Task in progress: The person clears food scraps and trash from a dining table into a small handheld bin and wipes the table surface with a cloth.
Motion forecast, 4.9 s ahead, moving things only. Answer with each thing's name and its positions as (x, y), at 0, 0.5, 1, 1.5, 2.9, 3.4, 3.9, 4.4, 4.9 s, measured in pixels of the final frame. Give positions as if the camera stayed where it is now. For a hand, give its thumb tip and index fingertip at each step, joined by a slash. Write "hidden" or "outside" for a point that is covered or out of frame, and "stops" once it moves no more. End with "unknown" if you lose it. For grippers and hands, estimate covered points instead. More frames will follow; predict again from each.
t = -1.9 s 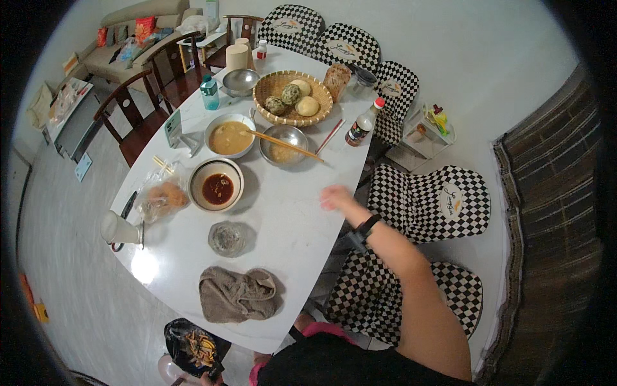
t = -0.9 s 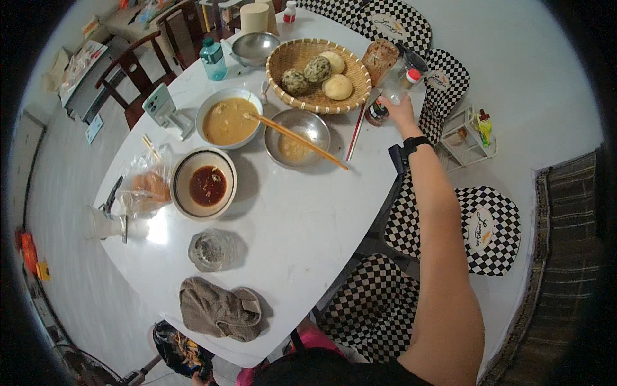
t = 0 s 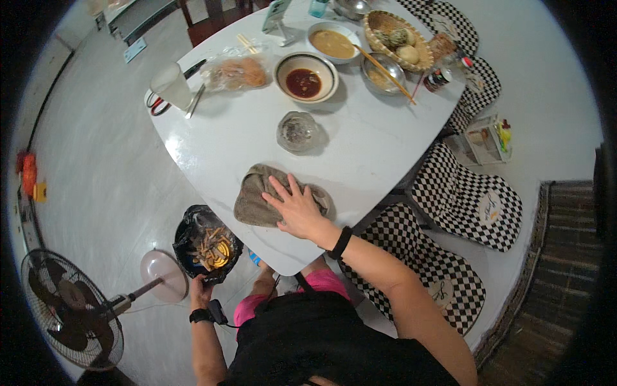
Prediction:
grey-brown cloth: (278, 200) (401, 155) (413, 106) (447, 122) (414, 117) (366, 152) (383, 130) (297, 211) (252, 220)
small black trash bin: (207, 245) (197, 254) (198, 267) (201, 264) (201, 258) (210, 260) (210, 256) (232, 248) (226, 243)
black plastic trash bag: (207, 244) (198, 253) (198, 267) (201, 264) (201, 258) (210, 260) (210, 256) (232, 247) (226, 242)
left hand: (201, 275)/(202, 275) (200, 279)/(203, 276) (217, 284)/(215, 281) (222, 282)/(219, 278) (211, 279)/(213, 276) (219, 276)/(221, 272) (217, 272)/(219, 270) (216, 263)/(215, 255) (207, 261)/(207, 248)
right hand: (282, 222)/(266, 195) (409, 155)/(409, 143) (416, 96)/(415, 90) (446, 111)/(451, 105) (403, 112)/(399, 99) (364, 161)/(353, 146) (378, 144)/(375, 123) (286, 227)/(271, 207) (253, 234)/(235, 219)

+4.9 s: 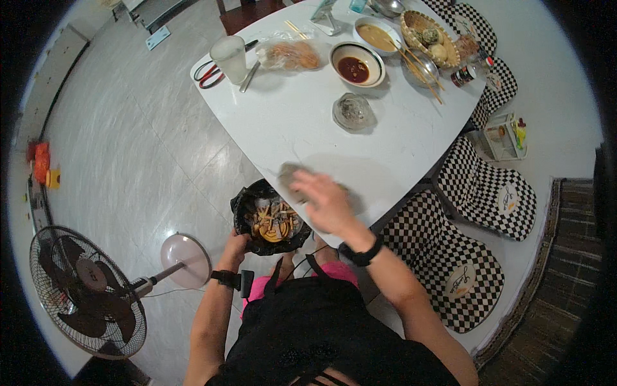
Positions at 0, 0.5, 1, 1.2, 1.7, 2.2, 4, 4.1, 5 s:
grey-brown cloth: (313, 188) (299, 191) (322, 152) (308, 172) (307, 181) (307, 181) (360, 172) (363, 173) (393, 156)
small black trash bin: (270, 219) (267, 217) (264, 216) (263, 216) (257, 217) (253, 221) (260, 212) (260, 212) (232, 220)
black plastic trash bag: (270, 218) (267, 216) (264, 215) (263, 215) (257, 216) (253, 220) (260, 211) (260, 211) (232, 219)
glass ashtray: (352, 112) (352, 112) (352, 112) (352, 112) (354, 112) (444, 121) (458, 95) stops
left hand: (249, 237)/(248, 224) (249, 236)/(246, 225) (243, 237)/(241, 226) (244, 235)/(244, 224) (242, 237)/(244, 225) (253, 244)/(254, 236) (242, 239)/(240, 232) (242, 240)/(239, 232) (226, 247)/(227, 248)
right hand: (314, 201)/(298, 186) (295, 206)/(280, 191) (306, 165)/(304, 143) (295, 184)/(298, 157) (342, 124)/(370, 99) (434, 124)/(457, 117) (400, 137)/(381, 138) (403, 136)/(384, 137) unknown

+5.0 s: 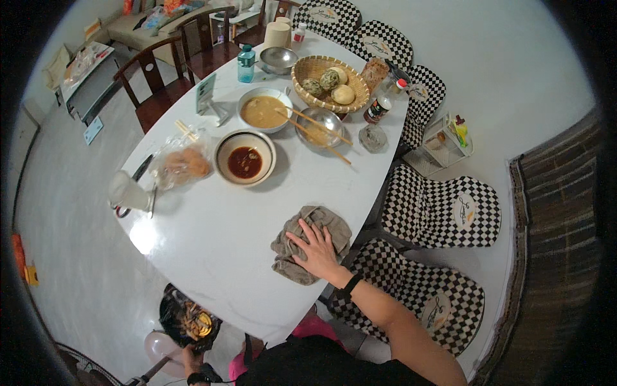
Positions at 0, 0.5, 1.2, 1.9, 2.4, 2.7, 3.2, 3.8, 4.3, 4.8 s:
grey-brown cloth: (304, 249) (320, 232) (320, 232) (320, 232) (320, 232) (320, 232) (320, 232) (320, 232) (354, 196) (318, 209)
small black trash bin: (190, 319) (205, 352) (209, 354) (199, 337) (194, 327) (193, 328) (197, 331) (207, 323) (205, 326) (210, 326)
black plastic trash bag: (190, 318) (205, 351) (209, 353) (199, 336) (193, 325) (192, 326) (195, 329) (205, 323) (205, 325) (210, 325)
pale yellow steamed bun: (343, 95) (343, 95) (350, 95) (333, 122) outside outside (187, 349) (207, 328) (207, 327) (213, 323)
left hand: (193, 345)/(193, 345) (220, 350)/(222, 349) (228, 350)/(230, 349) (214, 360)/(216, 357) (196, 353)/(197, 356) (195, 354)/(196, 353) (201, 355)/(196, 349) (205, 355)/(199, 347) (207, 353)/(205, 345) (214, 348)/(212, 342)

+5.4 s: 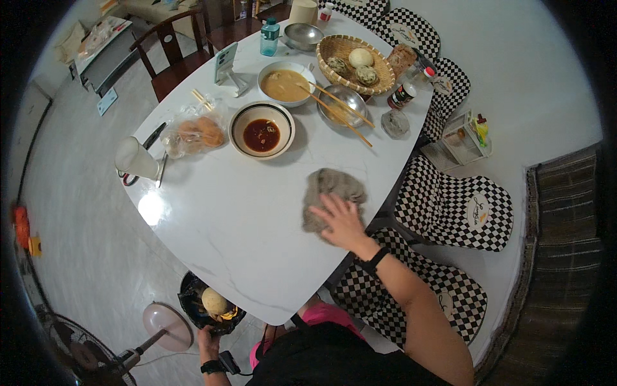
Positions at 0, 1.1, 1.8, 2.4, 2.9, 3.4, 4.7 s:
grey-brown cloth: (334, 203) (218, 273) (240, 199) (172, 219) (171, 241) (246, 284) (215, 216)
small black trash bin: (211, 304) (201, 291) (176, 271) (160, 248) (159, 252) (166, 258) (187, 255)
black plastic trash bag: (211, 303) (206, 286) (182, 268) (166, 246) (165, 250) (173, 256) (191, 255)
pale yellow steamed bun: (214, 301) (208, 288) (183, 271) (169, 247) (167, 252) (173, 259) (195, 258)
left hand: (211, 325)/(210, 317) (197, 309)/(193, 299) (171, 292)/(169, 280) (159, 269)/(156, 258) (154, 271)/(153, 261) (156, 273)/(158, 262) (189, 272)/(187, 266)
right hand: (325, 230)/(313, 207) (221, 294)/(201, 281) (228, 209)/(235, 180) (177, 244)/(159, 219) (179, 258)/(159, 235) (242, 301)/(240, 276) (204, 247)/(205, 245)

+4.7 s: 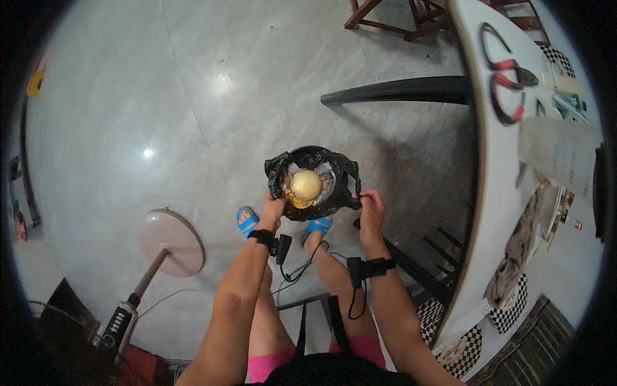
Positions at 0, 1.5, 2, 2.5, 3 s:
black plastic trash bag: (312, 183) (319, 199) (318, 257) outside hidden
left hand: (284, 199)/(281, 185) (342, 235)/(347, 218) (353, 300)/(361, 285) (330, 375)/(320, 380) unknown
right hand: (362, 196)/(361, 192) (349, 213)/(351, 217) (365, 295)/(369, 291) unknown

